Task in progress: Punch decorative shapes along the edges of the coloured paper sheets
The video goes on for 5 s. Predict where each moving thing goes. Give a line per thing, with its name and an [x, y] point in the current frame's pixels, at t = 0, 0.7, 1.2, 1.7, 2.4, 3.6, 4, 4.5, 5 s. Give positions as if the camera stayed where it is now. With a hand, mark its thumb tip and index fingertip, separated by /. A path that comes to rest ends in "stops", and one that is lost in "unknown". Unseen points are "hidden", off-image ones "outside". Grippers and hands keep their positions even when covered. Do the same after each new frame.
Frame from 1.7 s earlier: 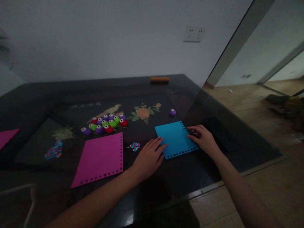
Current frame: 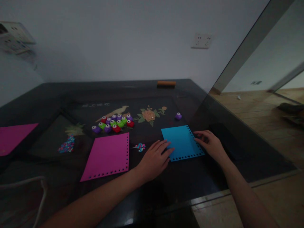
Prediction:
pink paper sheet with punched edges: [108, 155] [108, 155] [108, 155] [108, 155] [108, 155] [104, 152] [112, 147] [149, 122] [149, 123]
left hand: [168, 159]/[175, 151] [98, 133]/[102, 131] [106, 148]/[107, 135] [107, 150]/[107, 136] [107, 150]/[108, 137] [94, 135]/[94, 136] [98, 129]/[100, 125] [134, 129]/[133, 138] [134, 132]/[136, 142]
right hand: [196, 138]/[194, 133] [187, 129]/[184, 126] [125, 139]/[126, 131] [124, 144]/[125, 133] [124, 143]/[123, 133] [119, 139]/[119, 140] [125, 144]/[128, 148] [160, 125]/[158, 126] [155, 135]/[157, 142]

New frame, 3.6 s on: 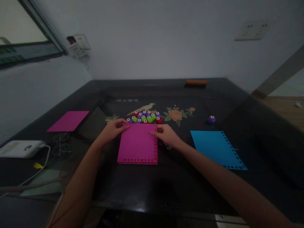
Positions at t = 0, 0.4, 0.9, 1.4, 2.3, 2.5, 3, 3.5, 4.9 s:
pink paper sheet with punched edges: [139, 142] [147, 139] [187, 121] [185, 122] [187, 121] [188, 120] [187, 121] [190, 119] [203, 109]
red craft punch: [146, 122] [146, 122] [146, 122] [146, 122] [146, 122] [146, 122] [146, 122] [154, 123] [167, 131]
left hand: [131, 126]/[129, 127] [135, 121]/[135, 118] [169, 126]/[166, 134] [168, 129]/[169, 138] [143, 120]/[144, 117] [144, 122]/[143, 119] [149, 126]/[145, 122] [157, 126]/[155, 122] [171, 134]/[168, 127]
right hand: [151, 133]/[150, 134] [157, 139]/[160, 143] [196, 125]/[192, 127] [189, 135]/[191, 143] [189, 134]/[189, 139] [189, 133]/[189, 139] [189, 134]/[189, 140] [190, 133]/[191, 138] [199, 128]/[199, 136]

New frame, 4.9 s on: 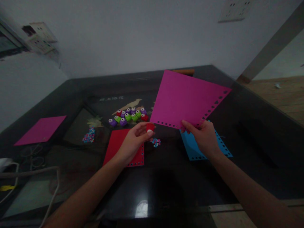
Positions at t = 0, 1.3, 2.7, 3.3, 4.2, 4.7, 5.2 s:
pink paper sheet with punched edges: [184, 101] [177, 109] [173, 110] stops
right hand: [182, 121]/[184, 130] [178, 125]/[177, 128] [176, 127]/[174, 128] stops

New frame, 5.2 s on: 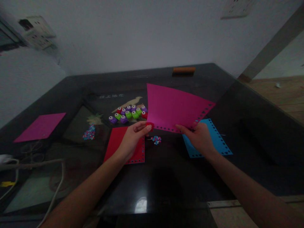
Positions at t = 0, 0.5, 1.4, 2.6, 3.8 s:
pink paper sheet with punched edges: [174, 109] [174, 109] [175, 109] [182, 112] [169, 124]
red craft punch: [150, 127] [150, 126] [149, 126] [159, 130] [159, 134]
left hand: [152, 126]/[153, 124] [152, 126]/[153, 124] [152, 126]/[153, 124] [163, 131]/[165, 123] [163, 135]/[163, 128]
right hand: [176, 125]/[175, 126] [176, 125]/[175, 126] [176, 126]/[175, 126] [159, 142]/[153, 129] [165, 130]/[168, 129]

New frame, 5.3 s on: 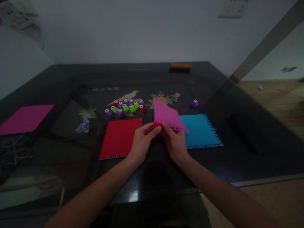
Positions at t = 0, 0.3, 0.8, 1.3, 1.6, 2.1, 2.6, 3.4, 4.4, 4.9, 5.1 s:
pink paper sheet with punched edges: [167, 117] [169, 118] [169, 117] [168, 118] [170, 117] [171, 116] [172, 114] [175, 113] [176, 112] [184, 112] [204, 107]
red craft punch: [158, 127] [159, 126] [158, 126] [157, 127] [158, 127] [161, 126] [156, 131] [153, 129] [150, 126] [152, 126] [150, 121]
left hand: [162, 127]/[162, 123] [162, 127]/[162, 123] [162, 127]/[161, 125] [162, 127]/[161, 123] [162, 127]/[162, 123] [164, 129]/[163, 123] [159, 136]/[162, 125] [154, 133]/[159, 125] [151, 120]/[157, 120] [153, 118]/[158, 120] [153, 118]/[155, 117]
right hand: [162, 123]/[164, 122] [162, 124]/[166, 122] [162, 123]/[163, 122] [162, 124]/[163, 123] [164, 123]/[164, 123] [166, 121]/[167, 121] [168, 120]/[170, 117] [171, 117]/[173, 115] [172, 117]/[172, 113] [177, 116]/[175, 115] [195, 118]/[195, 118]

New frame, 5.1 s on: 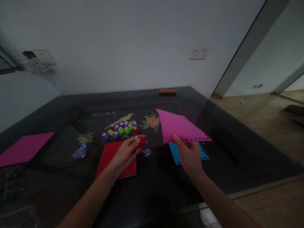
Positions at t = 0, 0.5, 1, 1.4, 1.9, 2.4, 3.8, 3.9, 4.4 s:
pink paper sheet with punched edges: [179, 127] [191, 134] [191, 134] [190, 139] [188, 138] [190, 140] [165, 141] [165, 141] [169, 142]
red craft punch: [141, 141] [151, 139] [159, 139] [161, 119] [172, 118] stops
left hand: [142, 139]/[145, 137] [155, 142]/[153, 136] [160, 143]/[160, 139] [163, 122]/[163, 119] [172, 120]/[173, 118] [167, 118]/[168, 115] [155, 144]/[153, 141] [155, 145]/[153, 143] [158, 147]/[156, 147]
right hand: [174, 136]/[175, 136] [184, 145]/[183, 144] [185, 144]/[183, 144] [183, 148]/[183, 146] [182, 153]/[181, 147] [184, 151]/[181, 147] [176, 144]/[175, 145] [177, 143]/[175, 143] [181, 139]/[181, 141]

